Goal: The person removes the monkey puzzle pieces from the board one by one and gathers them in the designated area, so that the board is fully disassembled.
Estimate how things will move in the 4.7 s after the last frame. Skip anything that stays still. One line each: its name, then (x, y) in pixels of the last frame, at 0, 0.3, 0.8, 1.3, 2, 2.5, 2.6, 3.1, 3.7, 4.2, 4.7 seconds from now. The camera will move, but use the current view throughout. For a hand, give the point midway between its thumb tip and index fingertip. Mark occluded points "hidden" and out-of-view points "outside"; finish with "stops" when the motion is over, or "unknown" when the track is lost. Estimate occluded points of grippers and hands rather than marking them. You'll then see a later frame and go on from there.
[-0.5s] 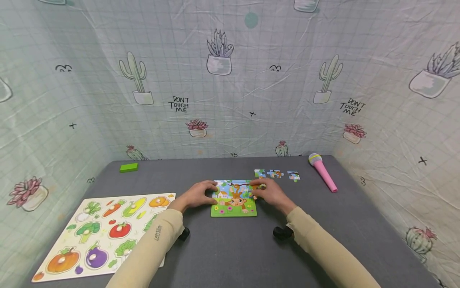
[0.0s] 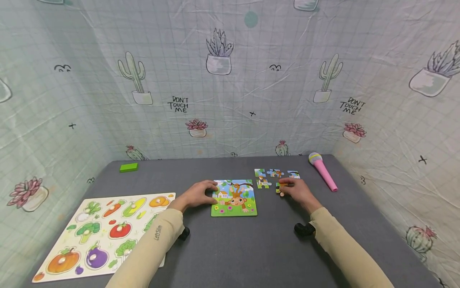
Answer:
right hand: (278, 186) (280, 184) (277, 182) (277, 183) (276, 184) (275, 182) (271, 180) (246, 193) (243, 197) stops

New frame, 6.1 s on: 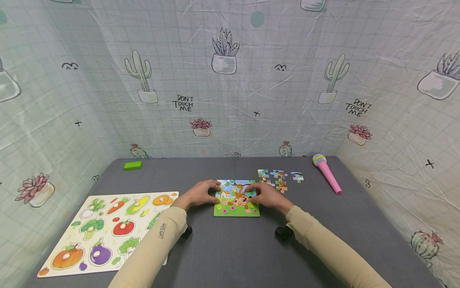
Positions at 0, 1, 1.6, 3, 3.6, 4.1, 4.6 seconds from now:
monkey puzzle piece, blue and green edge: (250, 193) (262, 190) (292, 186) (298, 188) stops
right hand: (247, 197) (259, 191) (289, 185) (299, 189) (300, 188) (295, 183) (240, 196)

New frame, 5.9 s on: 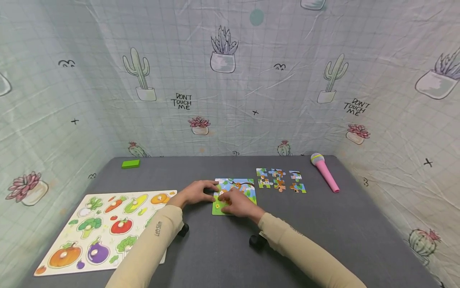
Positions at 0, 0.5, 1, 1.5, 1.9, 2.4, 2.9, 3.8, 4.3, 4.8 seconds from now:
monkey puzzle piece, green flowered corner: (220, 206) (221, 202) (220, 204) (224, 201) (245, 197) (265, 198) (268, 197) stops
right hand: (219, 206) (219, 206) (217, 207) (224, 202) (244, 198) (262, 199) (267, 197) (266, 197) (266, 198) (260, 192)

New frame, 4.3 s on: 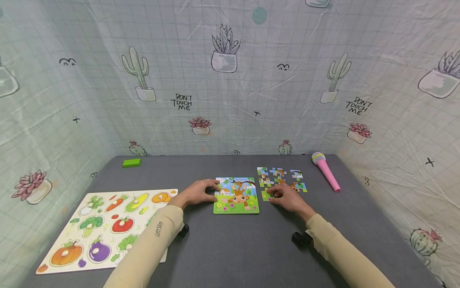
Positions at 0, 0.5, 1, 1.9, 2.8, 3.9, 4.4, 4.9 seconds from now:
monkey puzzle piece, green edge with face: (236, 206) (236, 206) (236, 206) (236, 205) (235, 205) (236, 204) (238, 201) (250, 194)
right hand: (267, 198) (261, 192) (240, 195) (237, 203) (236, 205) (236, 206) (238, 198) (248, 194)

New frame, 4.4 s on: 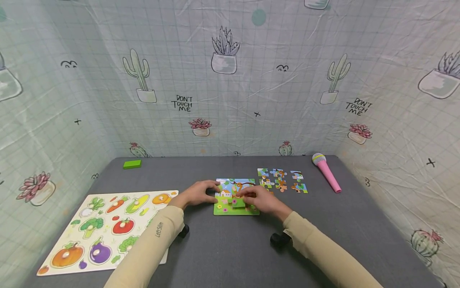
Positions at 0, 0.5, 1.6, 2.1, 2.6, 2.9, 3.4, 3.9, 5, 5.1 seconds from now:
monkey puzzle piece, green edge with face: (238, 202) (251, 194) (285, 198) (282, 198) (282, 198) (282, 198) (281, 198) hidden (285, 200) (285, 200)
right hand: (238, 198) (248, 195) (286, 197) (283, 198) (282, 199) (282, 199) (282, 198) (255, 196) (246, 207) (246, 207)

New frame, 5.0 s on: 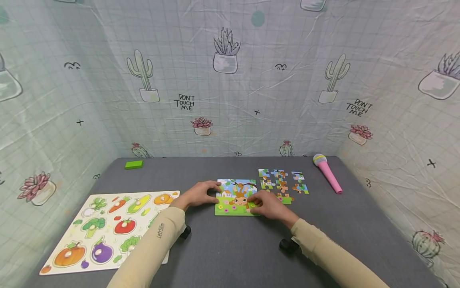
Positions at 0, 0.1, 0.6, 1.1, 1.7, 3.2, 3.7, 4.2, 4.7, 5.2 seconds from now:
monkey puzzle piece, green corner: (251, 206) (251, 206) (250, 206) (251, 205) (250, 205) (285, 199) (306, 197) (305, 200) stops
right hand: (247, 207) (247, 208) (247, 208) (246, 207) (247, 206) (284, 194) (304, 194) (304, 198) stops

